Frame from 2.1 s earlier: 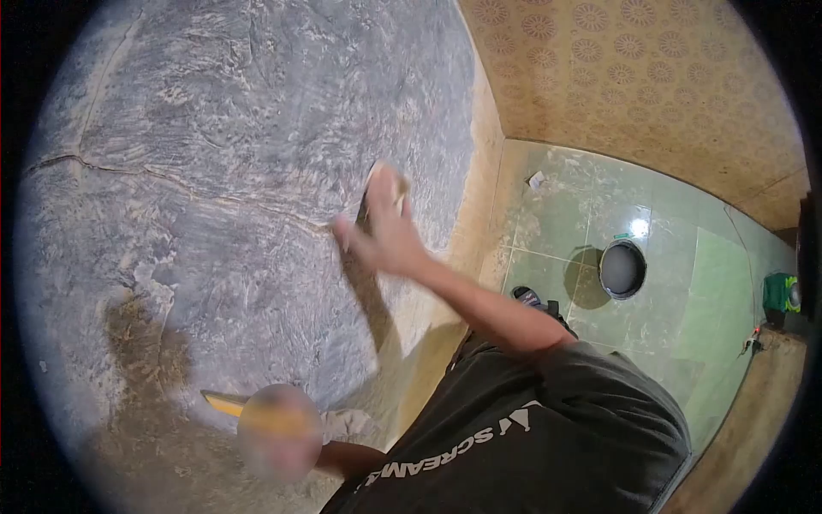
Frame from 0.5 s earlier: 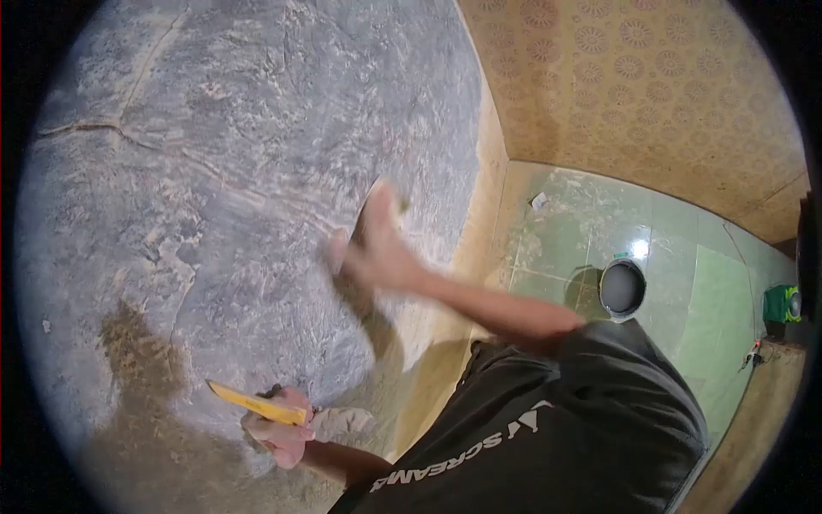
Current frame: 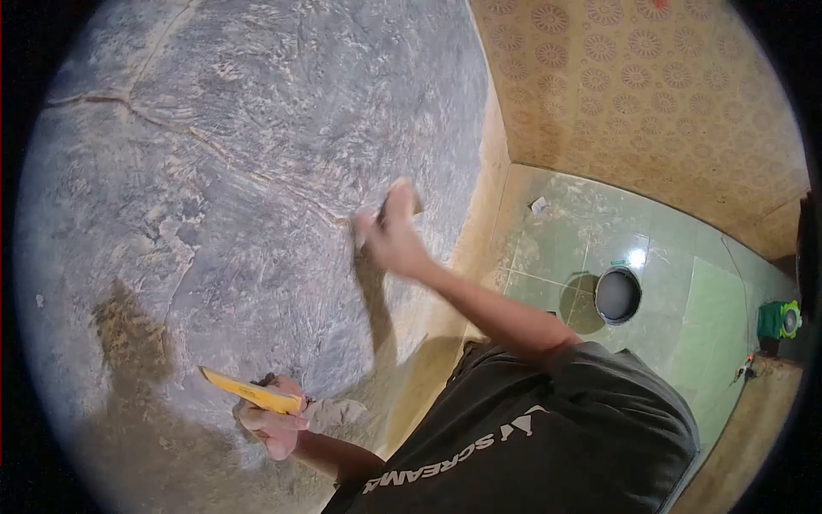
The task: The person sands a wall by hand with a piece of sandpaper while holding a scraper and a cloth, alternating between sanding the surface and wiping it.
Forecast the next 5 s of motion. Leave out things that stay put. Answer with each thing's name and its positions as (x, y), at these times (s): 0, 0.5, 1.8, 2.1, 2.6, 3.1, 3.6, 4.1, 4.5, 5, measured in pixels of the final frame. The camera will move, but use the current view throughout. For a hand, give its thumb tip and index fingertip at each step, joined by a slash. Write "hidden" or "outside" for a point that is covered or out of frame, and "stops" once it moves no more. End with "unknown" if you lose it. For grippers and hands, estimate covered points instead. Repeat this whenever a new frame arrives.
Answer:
small beige piece of sandpaper: (406, 199) (386, 210) (378, 225) (396, 234) (419, 225) (411, 233) (408, 225) (415, 233) (403, 213) (412, 220)
yellow plastic scraper: (254, 392) (257, 393) (261, 383) (301, 343) (327, 322) (323, 320) (323, 313) (314, 313) (314, 309) (305, 312)
crumpled gray cloth: (334, 415) (333, 411) (339, 406) (370, 381) (385, 361) (384, 357) (383, 348) (379, 348) (380, 350) (371, 357)
left hand: (272, 455)/(301, 426) (277, 446)/(302, 425) (272, 442)/(300, 416) (307, 411)/(333, 390) (337, 395)/(357, 377) (332, 387)/(353, 371) (332, 380)/(350, 367) (317, 367)/(338, 355) (314, 368)/(338, 356) (302, 364)/(332, 357)
right hand: (347, 239)/(383, 187) (339, 263)/(376, 208) (371, 258)/(383, 221) (379, 264)/(395, 230) (383, 244)/(409, 214) (372, 250)/(406, 220) (369, 239)/(408, 219) (375, 232)/(404, 227) (371, 213)/(402, 215) (364, 223)/(400, 220)

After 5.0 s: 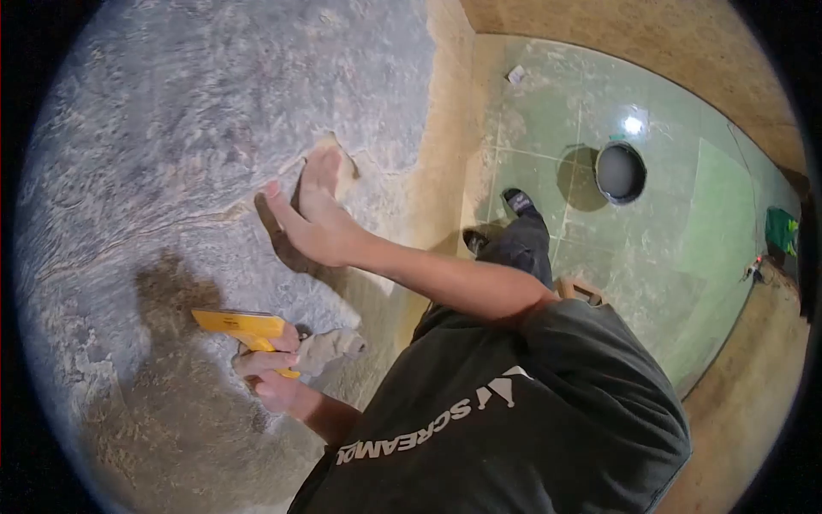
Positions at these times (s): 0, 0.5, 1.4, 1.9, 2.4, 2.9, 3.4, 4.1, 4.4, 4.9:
small beige piece of sandpaper: (333, 155) (340, 158) (392, 164) (406, 165) (413, 174) (388, 200) (404, 184) (413, 174) (410, 165) (404, 149)
yellow plastic scraper: (242, 326) (237, 315) (335, 264) (324, 276) (317, 274) (311, 282) (316, 280) (316, 273) (319, 279) (264, 305)
crumpled gray cloth: (327, 347) (322, 342) (395, 284) (386, 291) (382, 294) (379, 296) (380, 293) (379, 289) (383, 295) (347, 313)
left hand: (257, 389)/(290, 359) (251, 381)/(270, 346) (351, 311)/(368, 296) (345, 323)/(356, 301) (334, 323)/(351, 303) (332, 328)/(346, 302) (337, 324)/(347, 303) (334, 319)/(350, 299) (323, 320)/(342, 303) (283, 349)/(299, 329)
right hand: (265, 193)/(323, 156) (265, 211)/(326, 153) (369, 186)/(391, 162) (371, 187)/(399, 165) (374, 188)/(403, 175) (358, 224)/(389, 194) (368, 196)/(397, 181) (378, 174)/(398, 177) unknown

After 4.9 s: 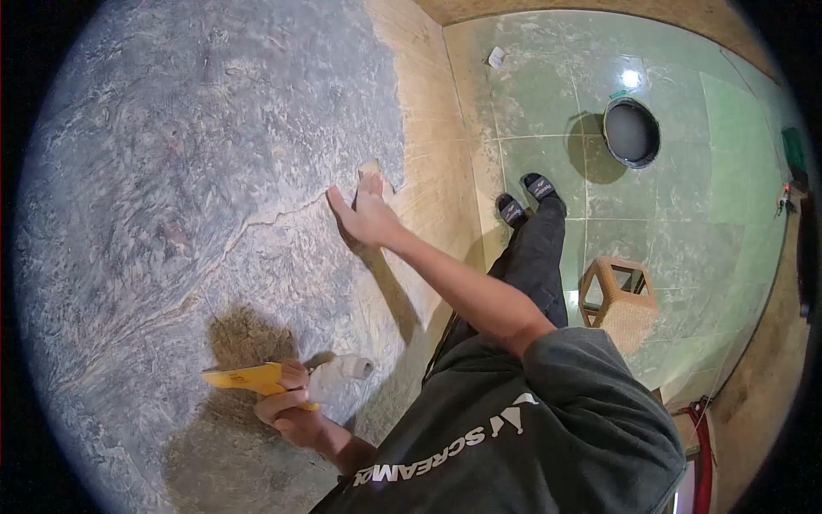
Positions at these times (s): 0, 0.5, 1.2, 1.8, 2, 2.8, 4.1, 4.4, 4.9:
small beige piece of sandpaper: (372, 176) (358, 226) (356, 190) (351, 200) (355, 194) (350, 234) (359, 167) (328, 229) (331, 167)
yellow plastic scraper: (250, 379) (246, 374) (252, 369) (251, 365) (251, 368) (262, 362) (256, 371) (205, 427) (216, 410)
crumpled gray cloth: (338, 374) (335, 370) (336, 363) (336, 357) (338, 357) (338, 345) (331, 368) (298, 414) (306, 413)
left hand: (275, 420)/(293, 396) (269, 424)/(295, 390) (274, 425)/(308, 390) (268, 442)/(304, 376) (268, 447)/(304, 377) (284, 390)/(303, 355) (288, 440)/(307, 380) (241, 487)/(260, 435) (238, 476)/(265, 432)
right hand: (321, 207)/(364, 184) (319, 274)/(355, 217) (316, 254)/(349, 196) (315, 259)/(346, 196) (315, 247)/(348, 188) (320, 290)/(343, 222) (326, 211)/(351, 179) (308, 298)/(322, 225) (283, 230)/(322, 178)

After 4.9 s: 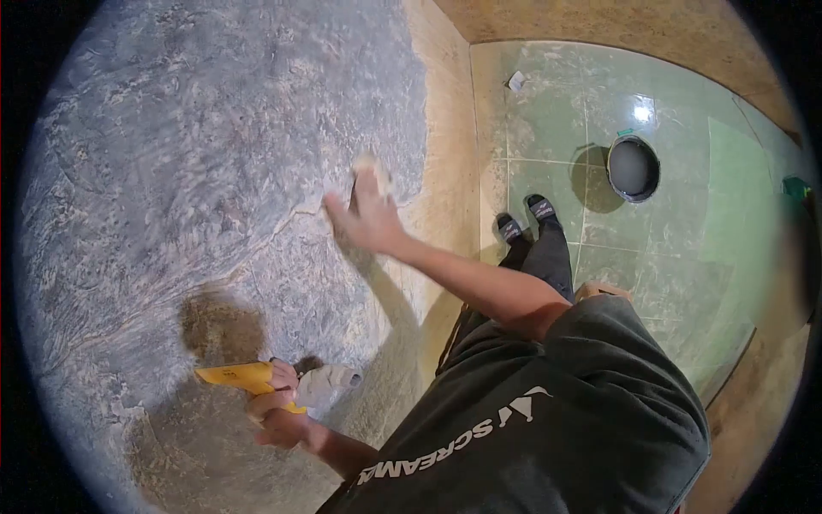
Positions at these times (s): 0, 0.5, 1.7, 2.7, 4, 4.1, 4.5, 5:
small beige piece of sandpaper: (371, 172) (366, 189) (361, 196) (375, 189) (358, 189) stops
yellow plastic scraper: (242, 377) (242, 387) (243, 387) (245, 391) (255, 379) (259, 375) (256, 364) (267, 370)
crumpled gray cloth: (326, 384) (325, 388) (327, 386) (327, 385) (341, 370) (345, 366) (342, 356) (352, 356)
left hand: (255, 441)/(286, 400) (253, 438)/(273, 396) (262, 441)/(265, 395) (272, 443)/(254, 393) (269, 422)/(289, 398) (275, 415)/(288, 396) (264, 397)/(269, 385) (276, 404)/(283, 391)
right hand: (323, 221)/(359, 180) (313, 225)/(352, 201) (322, 255)/(363, 190) (361, 202)/(368, 201) (362, 209)/(354, 196) (358, 213)/(350, 200) (356, 215)/(348, 202) (333, 226)/(344, 189)

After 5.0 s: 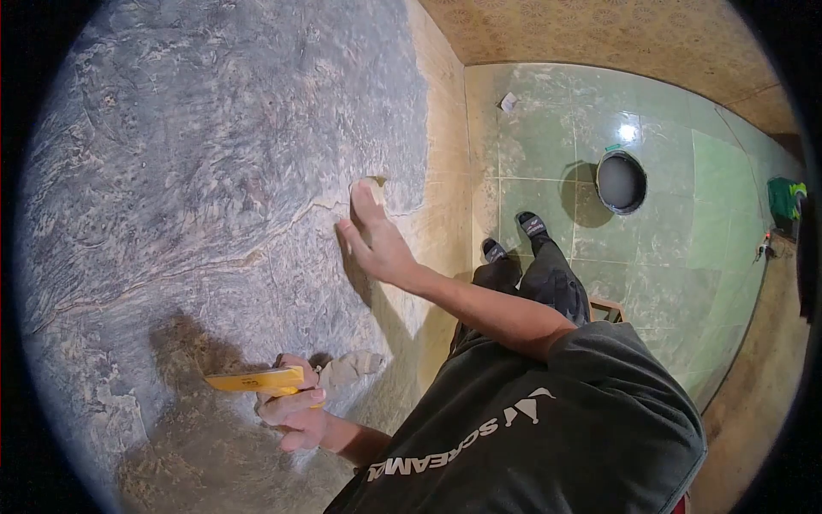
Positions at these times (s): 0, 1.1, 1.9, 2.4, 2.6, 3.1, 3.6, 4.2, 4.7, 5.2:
small beige piece of sandpaper: (370, 191) (381, 200) (380, 205) (382, 205) (382, 205) (379, 201) (378, 200) (346, 159) (356, 207) (355, 291)
yellow plastic scraper: (261, 382) (251, 376) (250, 370) (250, 371) (250, 373) (249, 371) (250, 373) (244, 359) (262, 402) (262, 426)
crumpled gray cloth: (349, 369) (345, 372) (344, 371) (345, 371) (346, 371) (343, 369) (345, 373) (341, 367) (357, 397) (345, 404)
left hand: (270, 418)/(278, 404) (263, 440)/(294, 401) (264, 444)/(296, 389) (266, 447)/(305, 395) (269, 446)/(308, 392) (265, 441)/(298, 395) (266, 447)/(303, 396) (263, 442)/(292, 388) (268, 457)/(296, 431) (294, 470)/(311, 441)
right hand: (348, 222)/(360, 187) (333, 216)/(367, 206) (330, 222)/(369, 204) (327, 226)/(370, 204) (327, 230)/(367, 212) (334, 218)/(374, 200) (325, 229)/(357, 198) (339, 199)/(341, 152) (334, 262)/(342, 205) (322, 342)/(326, 271)

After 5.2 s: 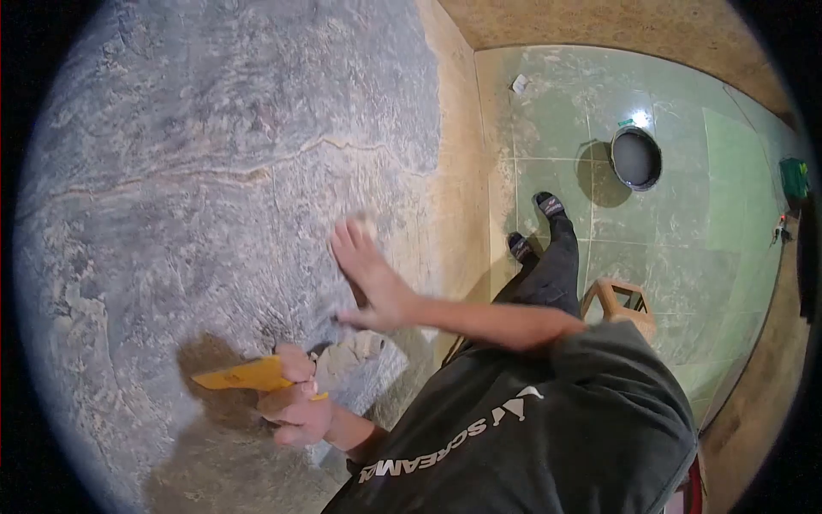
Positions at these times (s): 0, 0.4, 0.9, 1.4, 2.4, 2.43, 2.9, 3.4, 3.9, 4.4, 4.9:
small beige piece of sandpaper: (363, 227) (342, 216) (377, 196) (348, 173) (427, 84) (435, 114) (397, 18) (385, 46) (404, 175) (404, 226) (414, 285)
yellow plastic scraper: (248, 377) (230, 365) (239, 366) (241, 355) (262, 357) (262, 357) (249, 320) (308, 235) (405, 245) (409, 302) (377, 324)
crumpled gray cloth: (347, 356) (347, 356) (350, 367) (347, 381) (356, 388) (354, 392) (353, 360) (419, 311) (462, 277) (466, 332) (434, 348)
left hand: (280, 432)/(305, 400) (258, 442)/(299, 387) (254, 429)/(287, 400) (244, 432)/(287, 392) (240, 425)/(285, 389) (238, 422)/(282, 386) (222, 339)/(306, 326) (325, 232)/(389, 240) (374, 251)/(421, 265) (377, 323)/(428, 331) (350, 355)/(395, 352)
right hand: (325, 285)/(333, 207) (312, 283)/(311, 198) (346, 244)/(354, 178) (331, 246)/(330, 170) (417, 76)/(410, 80) (429, 107)/(423, 108) (371, 43)/(375, 30) (366, 80)/(369, 52) (398, 216)/(392, 180) (402, 264)/(388, 233) (401, 324)/(399, 283)

